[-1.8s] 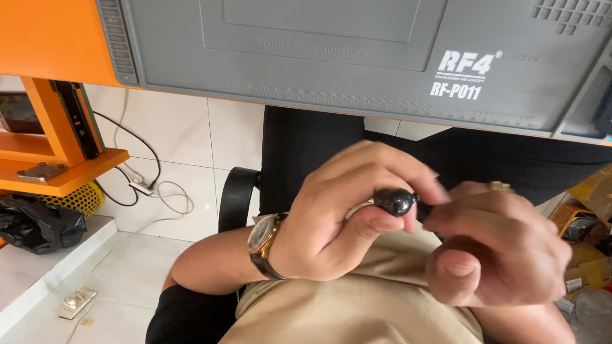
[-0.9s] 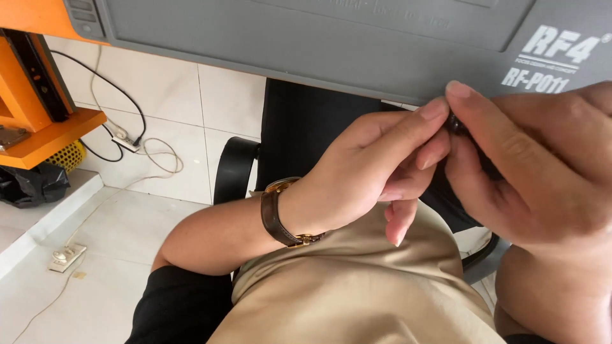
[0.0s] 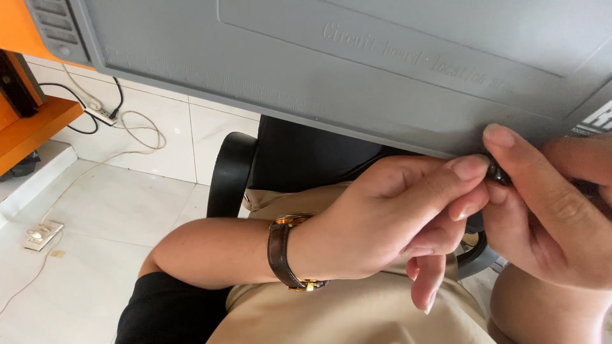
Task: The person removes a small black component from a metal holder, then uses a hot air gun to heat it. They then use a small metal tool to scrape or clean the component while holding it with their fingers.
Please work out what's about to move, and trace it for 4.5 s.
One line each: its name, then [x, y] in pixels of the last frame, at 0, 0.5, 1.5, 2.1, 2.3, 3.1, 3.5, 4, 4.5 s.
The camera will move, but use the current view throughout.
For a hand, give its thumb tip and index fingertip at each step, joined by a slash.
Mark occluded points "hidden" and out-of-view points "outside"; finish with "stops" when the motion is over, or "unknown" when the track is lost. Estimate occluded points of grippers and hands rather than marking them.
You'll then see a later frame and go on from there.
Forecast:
black wireless earbud: [496, 172] [488, 175] [479, 154] [479, 156] [483, 155] [485, 160] [480, 164] [468, 234] outside
left hand: [475, 159]/[445, 223] [484, 202]/[408, 208] [466, 183]/[464, 173] [456, 184]/[466, 167] [456, 177]/[476, 159] [453, 178]/[486, 158] [455, 194]/[480, 176] [436, 343]/[397, 250] outside/[450, 343]
right hand: [505, 184]/[497, 133] [497, 188]/[495, 144] [497, 164]/[491, 153] [505, 164]/[488, 151] [512, 159]/[495, 149] [502, 172]/[506, 158] [479, 173]/[505, 159] [473, 240]/[507, 251] outside

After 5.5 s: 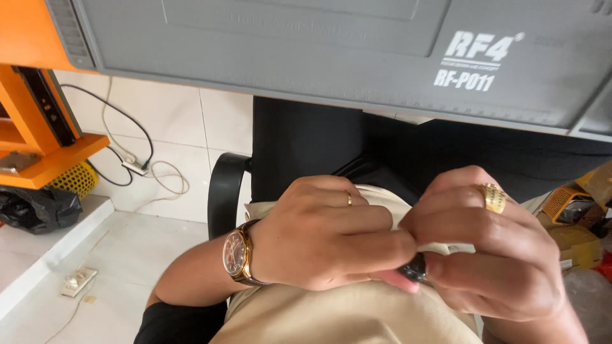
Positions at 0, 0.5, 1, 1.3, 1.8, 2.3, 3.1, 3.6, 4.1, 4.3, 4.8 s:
black wireless earbud: [413, 269] [377, 229] [361, 207] [378, 207] [371, 211] [394, 229] [408, 285] [403, 282] [399, 251] [402, 266] [384, 278]
flat metal pry tool: hidden hidden hidden [481, 163] [466, 192] [512, 175] [477, 289] [472, 299] [458, 280] [494, 294] [469, 311]
left hand: [417, 285]/[390, 249] [390, 252]/[364, 220] [381, 212]/[359, 205] [395, 224]/[371, 193] [392, 231]/[364, 205] [411, 258]/[393, 220] [394, 270]/[382, 261] [388, 261]/[380, 260] [387, 227]/[373, 241] [387, 237]/[377, 250] [376, 241]/[378, 269]
right hand: [425, 273]/[436, 270] outside unknown

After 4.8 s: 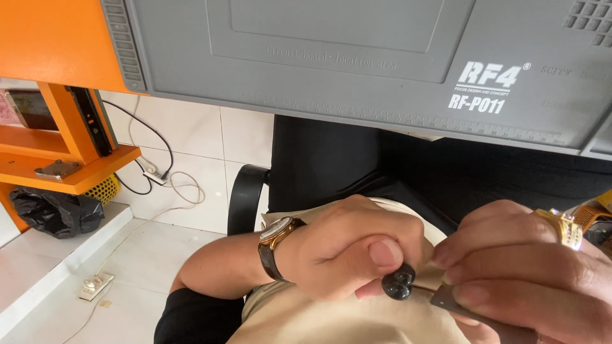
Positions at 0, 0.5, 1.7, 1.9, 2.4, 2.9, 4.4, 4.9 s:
black wireless earbud: [399, 282] [403, 288] [415, 275] [416, 282] [417, 280] [417, 277] [434, 238] [439, 256]
flat metal pry tool: [478, 318] [461, 322] [488, 320] [477, 319] [468, 321] [470, 320] [563, 174] [571, 29]
left hand: [393, 247]/[393, 275] [399, 258]/[397, 272] [406, 249]/[403, 260] [407, 260]/[398, 263] [407, 254]/[397, 262] [406, 250]/[398, 261] [416, 234]/[412, 230] [423, 263]/[424, 238]
right hand: [453, 322]/[467, 291] [442, 321]/[457, 291] [471, 306]/[487, 294] [468, 320]/[472, 293] [458, 321]/[460, 292] [455, 316]/[459, 289] [533, 158]/[523, 145] [429, 266]/[433, 205]

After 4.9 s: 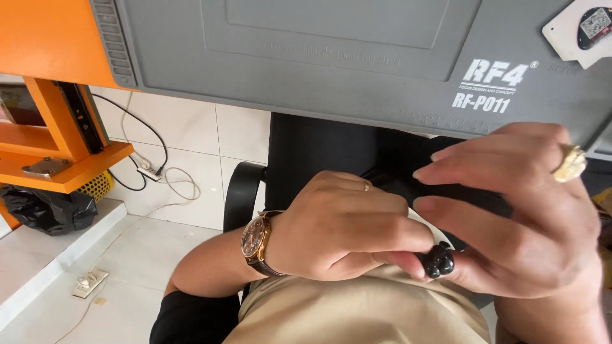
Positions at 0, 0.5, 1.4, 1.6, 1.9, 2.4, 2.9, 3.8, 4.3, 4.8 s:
black wireless earbud: [438, 261] [421, 233] [417, 247] [416, 245] [402, 250] [395, 245] [393, 246] [391, 248] [455, 234] outside
left hand: [421, 267]/[423, 241] [416, 240]/[411, 233] [396, 250]/[421, 238] [394, 247]/[420, 232] [400, 256]/[392, 249] [377, 245]/[400, 238] [397, 247]/[388, 247] [381, 262]/[394, 250] [444, 255]/[420, 238] outside
right hand: [428, 271]/[433, 209] [395, 239]/[438, 229] [389, 254]/[442, 245] [393, 250]/[434, 235] [385, 265]/[419, 250] [380, 243]/[423, 236] [381, 245]/[411, 250] [380, 257]/[415, 255] [487, 252]/[444, 186] [604, 298]/outside

